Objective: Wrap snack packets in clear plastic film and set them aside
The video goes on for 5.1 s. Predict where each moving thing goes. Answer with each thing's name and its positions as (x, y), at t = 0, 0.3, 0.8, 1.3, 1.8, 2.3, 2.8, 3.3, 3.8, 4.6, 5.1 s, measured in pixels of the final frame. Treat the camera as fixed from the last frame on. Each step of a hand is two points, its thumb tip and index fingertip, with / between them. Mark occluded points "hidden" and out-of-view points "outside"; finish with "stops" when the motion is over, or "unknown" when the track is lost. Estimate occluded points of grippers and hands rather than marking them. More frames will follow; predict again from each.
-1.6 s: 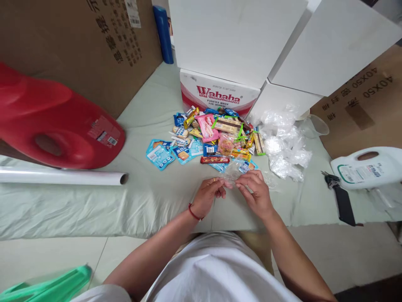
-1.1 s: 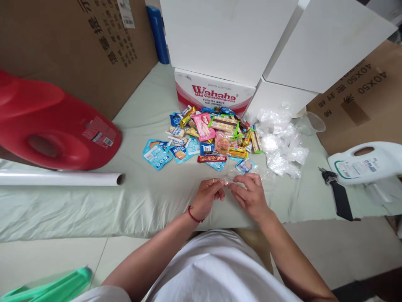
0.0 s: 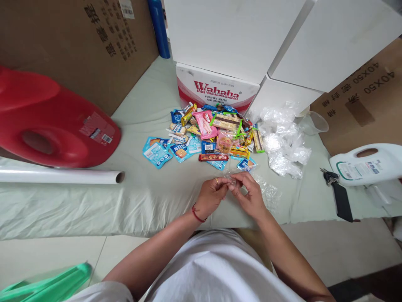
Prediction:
clear plastic film sheet: (234, 181) (235, 182) (232, 184) (231, 182) (231, 183) (222, 190) (223, 188) (234, 193) (239, 197) (235, 196) (231, 195)
left hand: (231, 186)/(233, 186) (230, 185)/(232, 187) (211, 166)/(208, 169) unknown
right hand: (230, 186)/(229, 178) (238, 176)/(236, 176) (254, 178)/(255, 182) (270, 170)/(271, 172) (248, 184)/(241, 196) (262, 195)/(263, 200) (254, 199)/(257, 184) (223, 230)/(221, 234) (205, 226)/(201, 230) (267, 196)/(266, 193) (246, 217)/(249, 223)

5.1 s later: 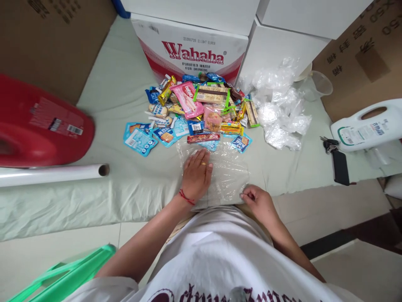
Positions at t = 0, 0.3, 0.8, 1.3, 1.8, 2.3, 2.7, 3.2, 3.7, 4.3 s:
clear plastic film sheet: (223, 174) (221, 177) (216, 183) stops
pink clear cracker packet: (212, 118) (212, 118) (212, 118) (213, 121) (214, 178) stops
pink clear cracker packet: hidden hidden hidden hidden hidden hidden (234, 146) (215, 176) stops
left hand: (210, 165)/(211, 153) (209, 171)/(210, 157) (203, 170)/(206, 156) (199, 167)/(199, 153) (196, 164)/(200, 152) (197, 164)/(200, 152) (197, 164)/(200, 152) (198, 165)/(200, 152) (183, 176)/(188, 163) (181, 202)/(185, 203)
right hand: (242, 193)/(246, 198) (262, 193)/(265, 199) (243, 183)/(239, 171) (214, 122)/(224, 126) (217, 168)/(220, 166) (223, 114)/(227, 118) (246, 150)/(253, 152) (234, 178)/(232, 173) (250, 211)/(237, 206) (248, 193)/(245, 194)

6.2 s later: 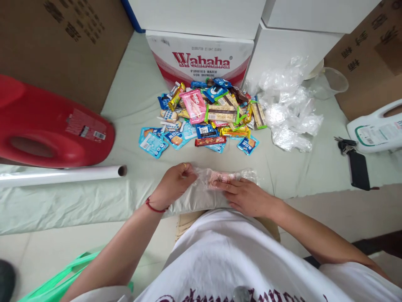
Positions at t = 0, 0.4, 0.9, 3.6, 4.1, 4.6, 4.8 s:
clear plastic film sheet: (220, 179) (237, 182) (240, 182) hidden hidden hidden hidden
pink clear cracker packet: (221, 180) (232, 182) (235, 183) hidden hidden hidden hidden
pink clear cracker packet: (221, 179) (232, 180) (235, 181) hidden hidden hidden hidden
clear plastic film sheet: (291, 139) (291, 139) (291, 139) (290, 137) (290, 142) (277, 150) (295, 140)
left hand: (200, 175)/(193, 180) (226, 182)/(226, 181) (224, 184)/(228, 177) unknown
right hand: (230, 203)/(224, 201) (248, 180)/(241, 179) (252, 187)/(257, 190) (304, 134)/(303, 134) (299, 142)/(298, 140) (295, 157)/(292, 155) (315, 163)/(316, 162)

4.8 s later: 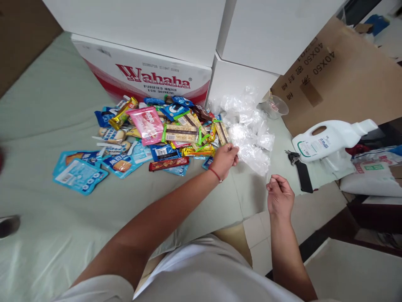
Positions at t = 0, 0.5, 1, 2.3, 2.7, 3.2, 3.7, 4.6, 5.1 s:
clear plastic film sheet: (254, 159) (256, 162) (265, 170) (223, 188) (217, 190) (213, 189) (213, 183) (205, 186) (209, 182)
left hand: (242, 146)/(234, 153) (245, 153)/(239, 158) (250, 145)/(243, 144) (205, 176)/(204, 180) (206, 170)/(203, 180) (205, 170)/(201, 179) (195, 161)/(195, 171) (202, 169)/(213, 173) (198, 163)/(210, 168)
right hand: (272, 179)/(273, 177) (259, 171)/(259, 172) (271, 182)/(271, 182) (233, 182)/(235, 185) (229, 183)/(231, 181) (229, 178)/(230, 178) (246, 178)/(249, 180) (203, 179)/(199, 172) (215, 197)/(207, 199)

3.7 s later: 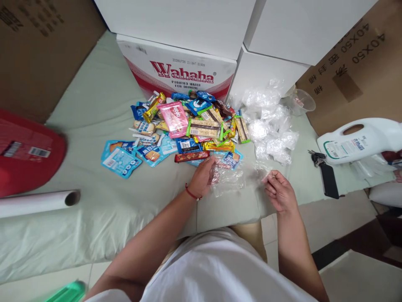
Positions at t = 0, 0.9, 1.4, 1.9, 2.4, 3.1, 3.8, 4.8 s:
clear plastic film sheet: (234, 178) (225, 180) (229, 176) (227, 190) (227, 193) (238, 199) (194, 207) (199, 209)
left hand: (217, 155)/(216, 165) (224, 164)/(233, 168) (219, 158)/(229, 163) (195, 155)/(209, 154) (211, 178)/(218, 160) (222, 188)/(221, 192) (154, 214)/(149, 213) (188, 187)/(188, 171)
right hand: (268, 176)/(270, 178) (223, 173)/(220, 166) (235, 192)/(228, 192) (234, 225)/(226, 225) (238, 229)/(228, 226) (252, 200)/(253, 186) (224, 181)/(224, 187) (220, 190)/(216, 179)

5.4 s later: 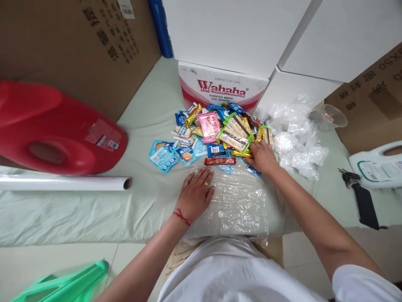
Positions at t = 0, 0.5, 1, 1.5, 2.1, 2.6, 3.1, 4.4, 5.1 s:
pair of yellow snack bars: (242, 153) (234, 195) (219, 199) (223, 204) stops
green-edged wafer packet: (234, 137) (234, 137) (234, 137) (234, 137) (233, 136) (231, 103) (232, 108) hidden hidden
green-edged wafer packet: (239, 125) (239, 125) (239, 125) (239, 125) (239, 125) (239, 125) (245, 149) (229, 110) hidden
green-edged wafer packet: (266, 136) (266, 136) (266, 136) (266, 136) (266, 136) (266, 136) (266, 136) (262, 131) (225, 112)
right hand: (244, 155)/(247, 147) (233, 203)/(237, 192) (226, 210)/(224, 193) (231, 193)/(230, 180) (238, 149)/(240, 126) (233, 105)/(243, 80) (248, 156)/(247, 141) (261, 142)/(265, 139) (259, 147)/(263, 147)

